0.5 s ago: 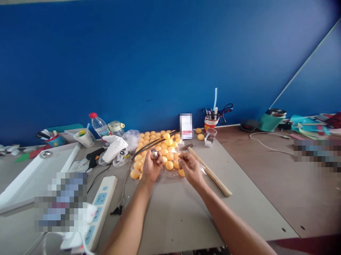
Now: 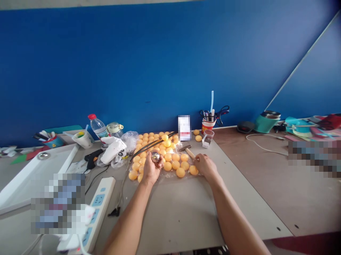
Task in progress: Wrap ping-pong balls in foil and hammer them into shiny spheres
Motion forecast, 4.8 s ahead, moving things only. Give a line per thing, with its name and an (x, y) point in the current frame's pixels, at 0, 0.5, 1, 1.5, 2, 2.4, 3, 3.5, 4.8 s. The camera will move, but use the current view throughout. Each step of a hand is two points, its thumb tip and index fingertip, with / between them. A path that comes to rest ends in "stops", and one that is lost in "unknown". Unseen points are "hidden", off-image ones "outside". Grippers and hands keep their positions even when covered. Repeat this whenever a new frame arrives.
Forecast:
wooden-handled hammer: (205, 168) (206, 167) (191, 164) (182, 171) (181, 172) (183, 170) (184, 170) (181, 169) (205, 162)
right hand: (196, 160)/(196, 160) (200, 162)/(197, 160) (183, 159)/(188, 165) (176, 166)/(178, 172) (176, 167)/(177, 171) (176, 165)/(178, 170) (177, 165)/(178, 170) (176, 166)/(178, 171) (196, 155)/(197, 156)

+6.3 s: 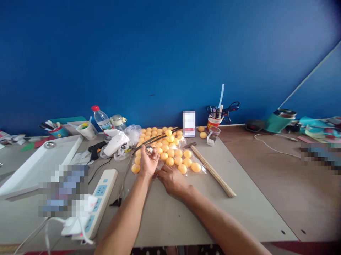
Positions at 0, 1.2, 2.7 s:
foil-wrapped ball: (149, 150) (157, 152) (169, 157)
left hand: (144, 143)/(151, 148) (152, 145)/(158, 148) (164, 149)/(170, 153)
right hand: (160, 176)/(158, 178) (165, 174)/(163, 176) (174, 160)/(175, 162)

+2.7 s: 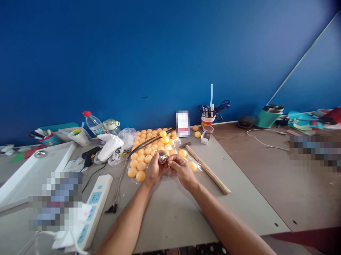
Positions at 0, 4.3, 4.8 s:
right hand: (168, 162)/(170, 163) (172, 155)/(172, 164) (182, 152)/(176, 158)

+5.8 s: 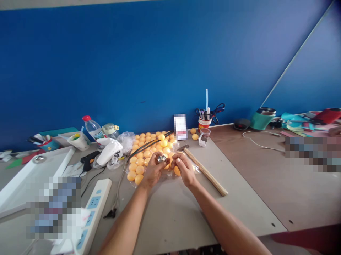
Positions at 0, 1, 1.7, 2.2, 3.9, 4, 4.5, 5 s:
foil-wrapped ball: (161, 159) (158, 162) (155, 159) (155, 160) (155, 160) (154, 160) stops
wooden-handled hammer: (204, 171) (203, 169) (184, 180) (185, 178) (187, 183) (186, 182) stops
left hand: (167, 162)/(161, 155) (156, 154)/(159, 157) (152, 154)/(154, 152) (152, 153)/(157, 153) (156, 161)/(153, 153) (156, 159)/(153, 153) (147, 153)/(152, 152) (145, 153)/(152, 152)
right hand: (177, 158)/(173, 159) (193, 159)/(192, 157) (169, 164)/(171, 169) (171, 164)/(173, 170) (172, 166)/(173, 168) stops

